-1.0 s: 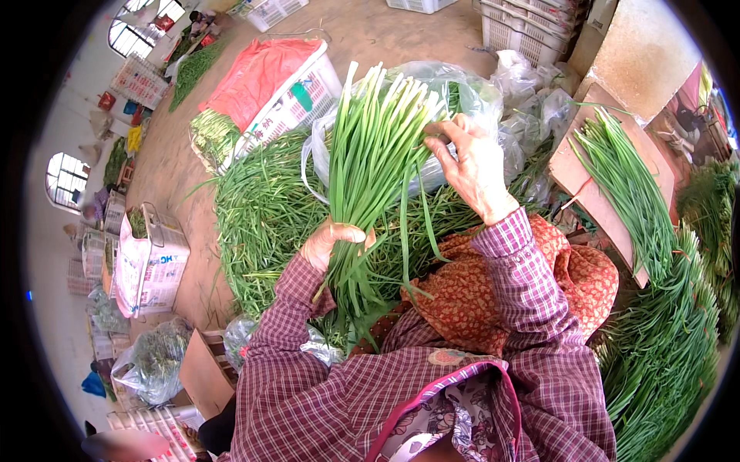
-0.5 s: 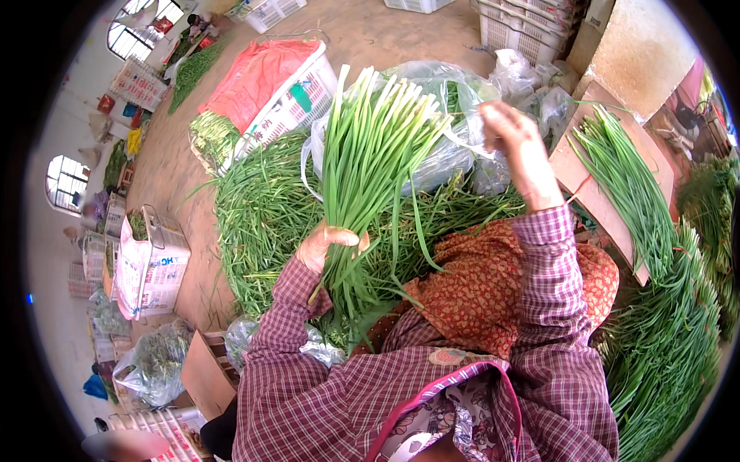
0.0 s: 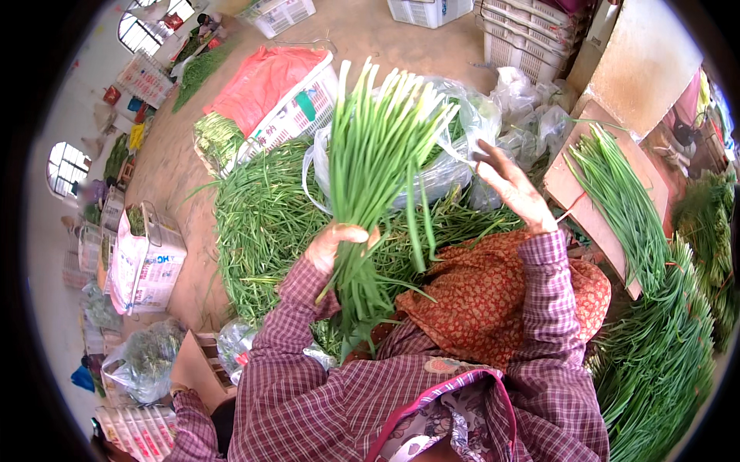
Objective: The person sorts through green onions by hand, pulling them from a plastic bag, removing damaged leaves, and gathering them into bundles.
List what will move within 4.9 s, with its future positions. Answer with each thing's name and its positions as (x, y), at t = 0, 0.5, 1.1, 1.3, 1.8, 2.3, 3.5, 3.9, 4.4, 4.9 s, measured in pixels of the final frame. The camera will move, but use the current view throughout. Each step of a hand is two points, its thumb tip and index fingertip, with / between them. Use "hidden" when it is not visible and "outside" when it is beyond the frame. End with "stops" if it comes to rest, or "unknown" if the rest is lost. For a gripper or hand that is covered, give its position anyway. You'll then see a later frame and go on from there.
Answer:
bunch of green onions: (372, 179) (474, 222) (433, 245) (433, 260) (438, 263) (442, 276) (360, 123) (369, 132) stops
left hand: (361, 236)/(377, 228) (451, 299)/(476, 264) (390, 167)/(433, 124) (422, 195)/(463, 144) (428, 186)/(454, 174) (417, 227)/(467, 200) (299, 48)/(305, 28) (321, 46)/(330, 29) (334, 45)/(338, 29) (350, 49)/(351, 32)
right hand: (484, 161)/(480, 143) (507, 174)/(473, 168) (410, 209)/(393, 196) (417, 221)/(400, 218) (412, 159)/(418, 111) (396, 205)/(393, 195) (398, 148)/(411, 133) (425, 131)/(426, 125) (424, 174)/(437, 167) (443, 170)/(448, 171)

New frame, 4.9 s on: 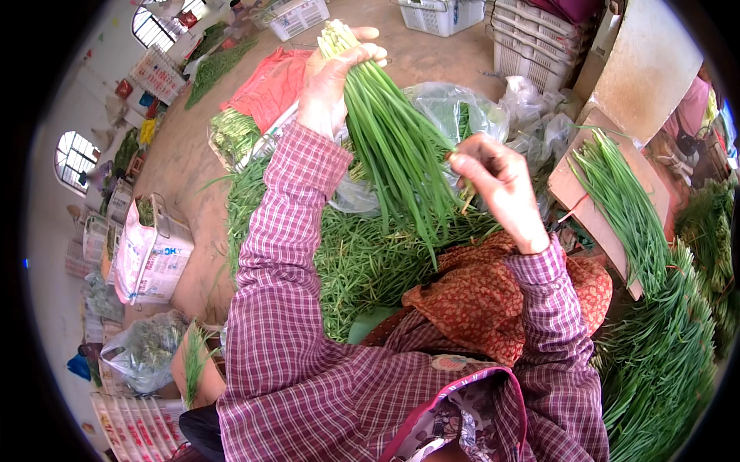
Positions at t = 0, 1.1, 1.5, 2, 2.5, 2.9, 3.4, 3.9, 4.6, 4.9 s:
bunch of green onions: (387, 127) (352, 138) (373, 132) (380, 131) (364, 135) (368, 132) (370, 135) (370, 130) (379, 128) (406, 133)
left hand: (369, 50)/(370, 35) (247, 87)/(250, 57) (305, 80)/(321, 48) (324, 64)/(339, 30) (292, 45)/(292, 36) (295, 47)/(298, 36) (293, 54)/(300, 40) (284, 58)/(286, 44) (306, 57)/(308, 52) (426, 71)/(420, 59)
right hand: (452, 161)/(456, 162) (492, 202)/(495, 199) (431, 199)/(431, 194) (413, 165)/(419, 165) (446, 236)/(448, 230) (427, 213)/(437, 207) (408, 223)/(420, 228) (459, 194)/(456, 183) (473, 190)/(472, 197) (490, 171)/(486, 171)

